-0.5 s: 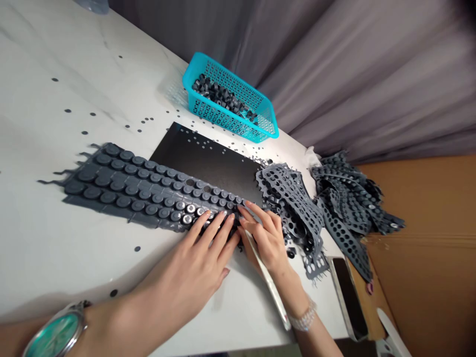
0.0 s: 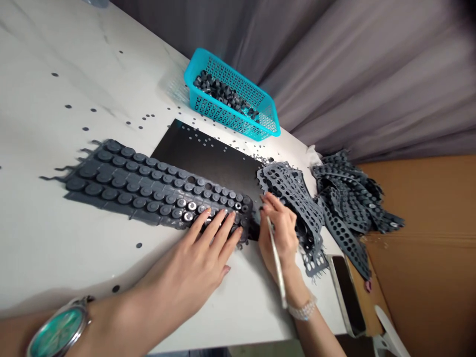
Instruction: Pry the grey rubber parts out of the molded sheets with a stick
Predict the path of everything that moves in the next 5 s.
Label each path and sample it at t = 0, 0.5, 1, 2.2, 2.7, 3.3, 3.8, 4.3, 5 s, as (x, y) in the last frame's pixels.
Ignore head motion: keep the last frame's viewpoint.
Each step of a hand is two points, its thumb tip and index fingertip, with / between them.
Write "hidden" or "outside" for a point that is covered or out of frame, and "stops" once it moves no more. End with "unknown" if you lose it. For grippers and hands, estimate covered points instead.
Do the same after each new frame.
white prying stick: (276, 258) (267, 259) (284, 237) (269, 263) (265, 260) (260, 246) (269, 230) (259, 246) (278, 228)
grey molded rubber sheet with round parts: (161, 192) (162, 193) (163, 193) (167, 193) (168, 192) (171, 192) stops
right hand: (263, 216)/(258, 212) (246, 216)/(242, 216) (266, 206)/(263, 202) (244, 222)/(238, 222) (253, 215)/(246, 213) (237, 209)/(229, 209) (253, 198)/(246, 195) (237, 208)/(230, 208) (251, 198)/(247, 198)

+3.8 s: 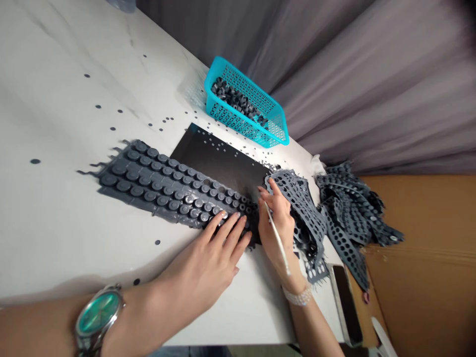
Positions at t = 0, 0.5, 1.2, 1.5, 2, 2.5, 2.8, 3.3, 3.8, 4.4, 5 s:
white prying stick: (277, 235) (266, 249) (285, 233) (266, 247) (277, 226) (273, 261) (265, 265) (271, 260) (262, 259) (268, 251) (254, 253)
grey molded rubber sheet with round parts: (181, 192) (183, 193) (184, 193) (185, 193) (185, 193) (184, 193) (183, 193) (188, 194) (188, 194) (192, 194) (192, 193)
left hand: (237, 267)/(249, 233) (239, 265)/(246, 235) (238, 266)/(249, 233) (238, 266)/(244, 236) (238, 266)/(248, 233) (237, 265)/(244, 233) (238, 267)/(246, 233) (235, 268)/(244, 240) (237, 267)/(244, 238) (230, 261)/(234, 221) (231, 259)/(233, 219)
right hand: (262, 203)/(256, 200) (246, 212)/(239, 211) (260, 203)/(256, 202) (240, 209)/(234, 210) (260, 196)/(255, 193) (245, 222)/(240, 222) (249, 218)/(241, 218) (243, 218)/(236, 217) (244, 213)/(236, 213) (241, 212)/(235, 211) (244, 207)/(236, 206)

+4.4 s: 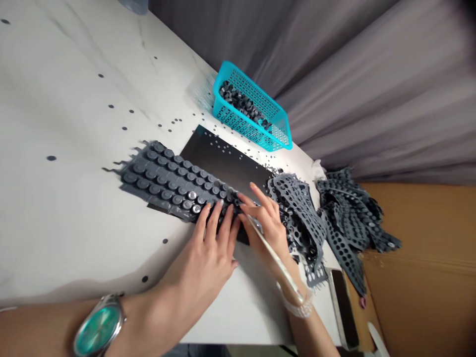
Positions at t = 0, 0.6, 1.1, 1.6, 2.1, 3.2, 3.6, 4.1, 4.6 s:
white prying stick: (273, 254) (259, 255) (261, 244) (259, 231) (258, 253) (253, 249) (252, 234) (246, 232) (257, 208)
right hand: (246, 214)/(241, 213) (249, 209)/(241, 208) (237, 206)/(230, 204) (250, 193)/(243, 191) (232, 213)/(225, 213) (226, 208)/(218, 208) (241, 196)/(233, 195) (222, 194)/(214, 192) (241, 181)/(235, 179)

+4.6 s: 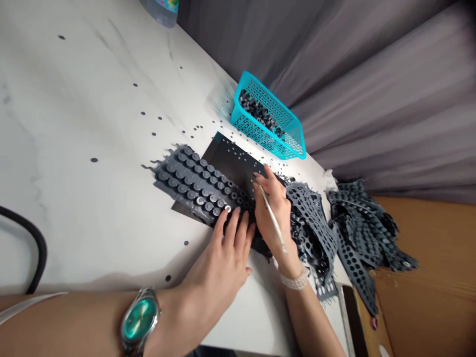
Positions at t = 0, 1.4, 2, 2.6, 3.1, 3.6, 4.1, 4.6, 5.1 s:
white prying stick: (272, 216) (308, 218) (292, 309) (304, 290) (257, 240) (241, 238) (262, 227) (247, 224) (310, 218)
grey molded rubber sheet with round parts: (220, 197) (234, 194) (250, 211) (242, 210) (228, 189) (223, 190) (225, 190) (224, 189) (231, 196)
left hand: (248, 265)/(252, 228) (249, 261)/(254, 224) (224, 162)/(219, 149) (225, 168)/(224, 162) (220, 218)/(225, 193) (220, 222)/(225, 192) stops
right hand: (257, 188)/(250, 186) (289, 190)/(286, 188) (283, 259)/(275, 249) (287, 239)/(282, 234) (236, 202)/(230, 198) (235, 202)/(227, 197) (241, 193)/(237, 191) (233, 193)/(227, 189) (288, 181)/(283, 175)

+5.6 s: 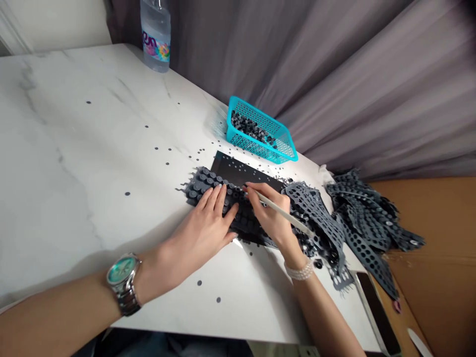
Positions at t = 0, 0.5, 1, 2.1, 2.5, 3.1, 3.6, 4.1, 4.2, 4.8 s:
white prying stick: (283, 213) (271, 211) (262, 224) (262, 231) (283, 219) (260, 235) (279, 207) (257, 221) (254, 221) (252, 220)
grey molded rubber sheet with round parts: (238, 205) (237, 204) (232, 201) (230, 201) (235, 204) (230, 200) (235, 205) (231, 200) stops
right hand: (251, 189)/(247, 187) (246, 191)/(243, 186) (238, 198)/(232, 196) (235, 203)/(230, 202) (258, 189)/(255, 191) (236, 207)/(232, 205) (264, 186)/(259, 186) (230, 195)/(225, 194) stops

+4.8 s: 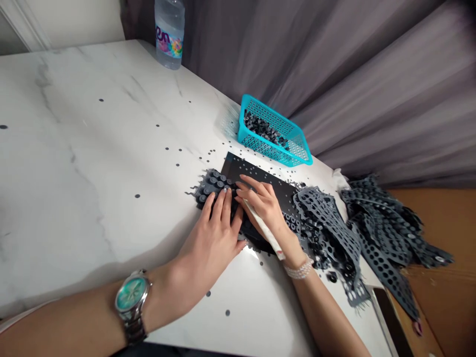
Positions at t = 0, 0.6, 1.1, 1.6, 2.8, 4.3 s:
white prying stick: (264, 228) (278, 236) (263, 236) (270, 216) (287, 198) (287, 201)
right hand: (240, 199)/(234, 198) (245, 205)/(238, 204) (246, 201)/(238, 200) (241, 194)/(238, 192) (259, 178)/(254, 178) (265, 176)/(245, 178)

